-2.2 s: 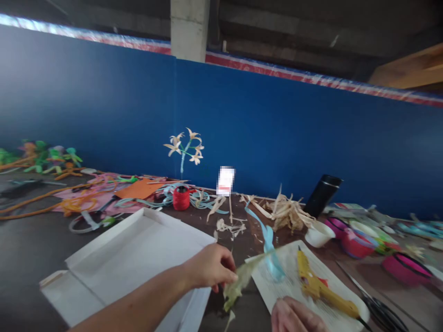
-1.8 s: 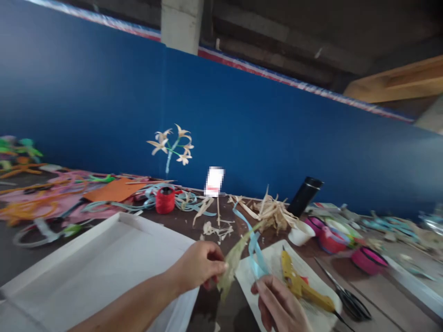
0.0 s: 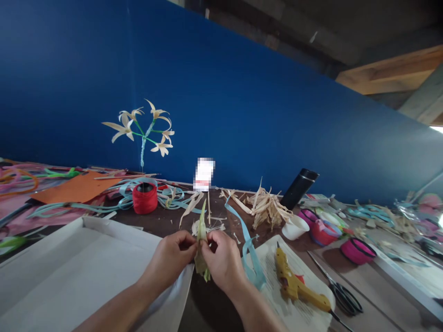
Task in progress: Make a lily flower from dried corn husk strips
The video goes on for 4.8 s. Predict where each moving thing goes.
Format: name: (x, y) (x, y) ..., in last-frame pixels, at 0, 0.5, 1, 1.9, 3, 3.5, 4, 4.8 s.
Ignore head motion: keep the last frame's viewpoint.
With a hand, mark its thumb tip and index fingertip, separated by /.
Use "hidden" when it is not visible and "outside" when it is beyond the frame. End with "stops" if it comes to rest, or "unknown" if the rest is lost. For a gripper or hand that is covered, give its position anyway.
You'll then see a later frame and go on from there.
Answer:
pale green corn husk strip: (202, 247) (207, 244) (203, 254) (201, 247) (211, 238) stops
pale green corn husk piece: hidden (218, 244) (270, 243) (259, 259) stops
white cardboard tray: (83, 277) (83, 277) (83, 277) (83, 277) (76, 295) (70, 289) (63, 282) (63, 282)
left hand: (197, 244)/(196, 249) (205, 246)/(201, 254) (205, 249)/(200, 253) (205, 243)/(203, 250) (143, 239)/(150, 242) unknown
right hand: (206, 242)/(204, 246) (225, 228)/(221, 228) (270, 229)/(269, 231) (204, 235)/(203, 238) (217, 232)/(219, 239) stops

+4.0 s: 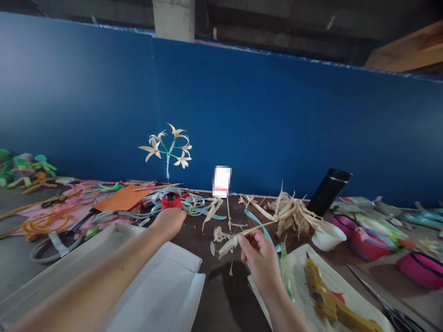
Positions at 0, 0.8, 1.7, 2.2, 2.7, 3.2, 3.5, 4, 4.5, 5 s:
pale green corn husk strip: (234, 242) (234, 243) (235, 244) (231, 250) (230, 252) (226, 250) stops
left hand: (180, 223)/(182, 229) (183, 221)/(185, 225) (227, 245)/(226, 247) (228, 248)/(224, 254) (231, 253)/(230, 255) (227, 250)/(225, 253) (226, 249)/(225, 253) (226, 249)/(223, 252) (226, 251)/(224, 253) (227, 246)/(228, 253)
right hand: (240, 236)/(243, 243) (238, 236)/(243, 245) (242, 234)/(241, 241) (236, 240)/(236, 242) (233, 242)/(234, 249) (233, 243)/(229, 252) (231, 244)/(229, 252) (230, 246)/(228, 255) (229, 245)/(230, 256) (232, 240)/(233, 248)

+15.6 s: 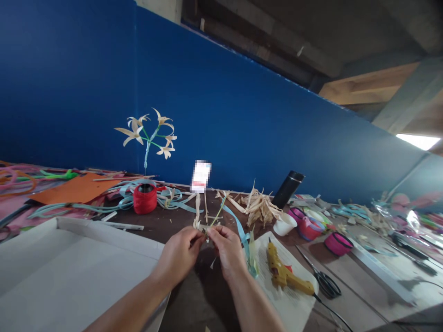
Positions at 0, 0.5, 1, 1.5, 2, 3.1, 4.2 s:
pale green corn husk strip: (206, 232) (206, 232) (207, 232) (204, 238) (198, 249) (198, 251) (200, 246)
left hand: (203, 238)/(204, 244) (205, 236)/(204, 245) (204, 238)/(204, 248) (201, 228)/(201, 227) (201, 231)/(200, 233) (200, 229)/(195, 234) (198, 226)/(201, 231)
right hand: (210, 228)/(209, 232) (209, 228)/(206, 228) (208, 230)/(207, 232) (203, 236)/(203, 238) (197, 248)/(197, 247) (197, 245)/(194, 243) (198, 243)/(195, 241)

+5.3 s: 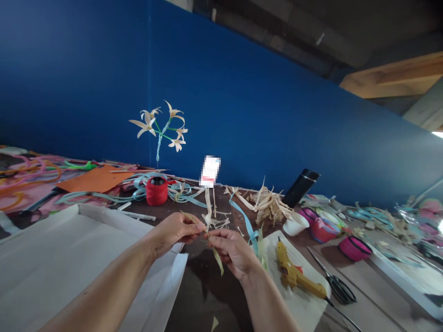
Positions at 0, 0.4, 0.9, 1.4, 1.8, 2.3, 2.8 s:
left hand: (207, 227)/(204, 231) (203, 229)/(199, 231) (204, 238)/(200, 239) (207, 238)/(203, 240) (201, 239)/(196, 239) (202, 233)/(200, 239) (211, 233)/(208, 236)

